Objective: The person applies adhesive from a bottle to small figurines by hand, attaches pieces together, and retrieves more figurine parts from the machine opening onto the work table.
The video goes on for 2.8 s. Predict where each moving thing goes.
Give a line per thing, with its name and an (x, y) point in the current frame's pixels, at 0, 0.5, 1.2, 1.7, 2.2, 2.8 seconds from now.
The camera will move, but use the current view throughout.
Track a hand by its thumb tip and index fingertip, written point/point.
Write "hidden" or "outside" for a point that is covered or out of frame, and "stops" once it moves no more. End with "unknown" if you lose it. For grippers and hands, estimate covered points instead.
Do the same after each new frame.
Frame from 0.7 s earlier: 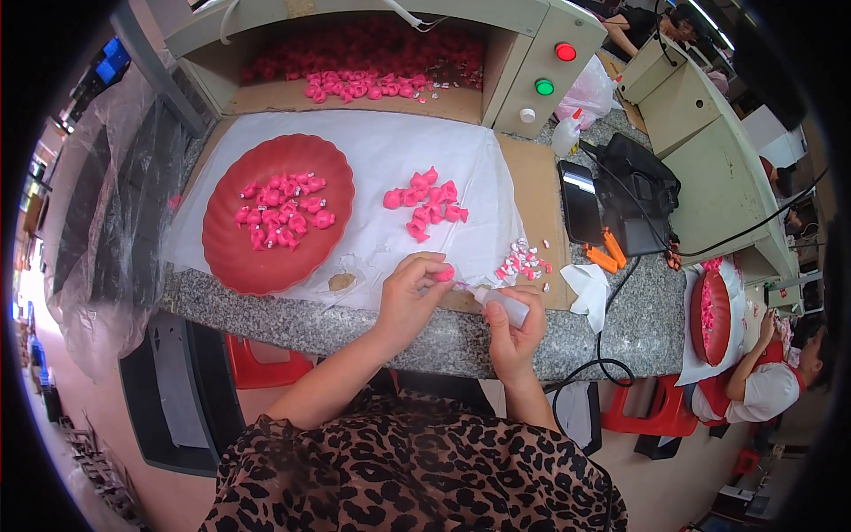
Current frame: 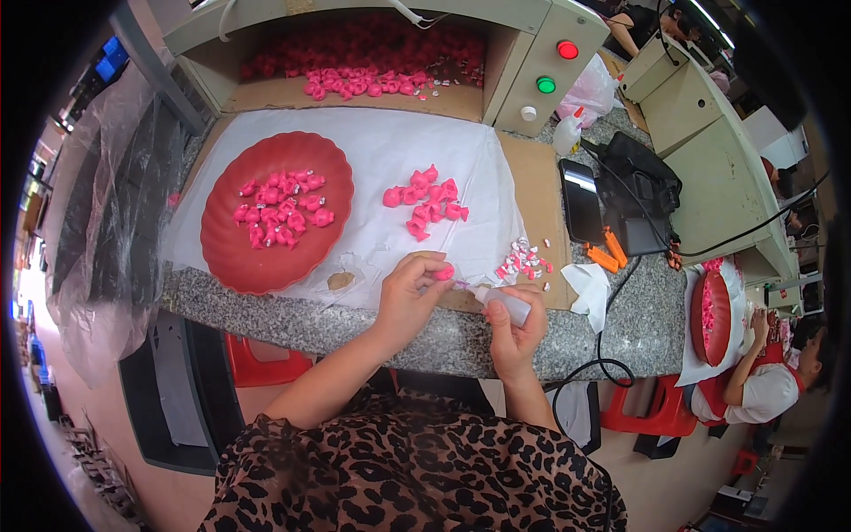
translucent glue bottle: (505, 305) (509, 303) (530, 293) (521, 290) (520, 293) (519, 297)
left hand: (450, 284)/(447, 269) (450, 284)/(447, 270) (447, 283)/(457, 266) (447, 290)/(466, 272) stops
right hand: (494, 305)/(506, 295) (497, 302)/(508, 293) (528, 290)/(530, 284) (512, 290)/(517, 282) unknown

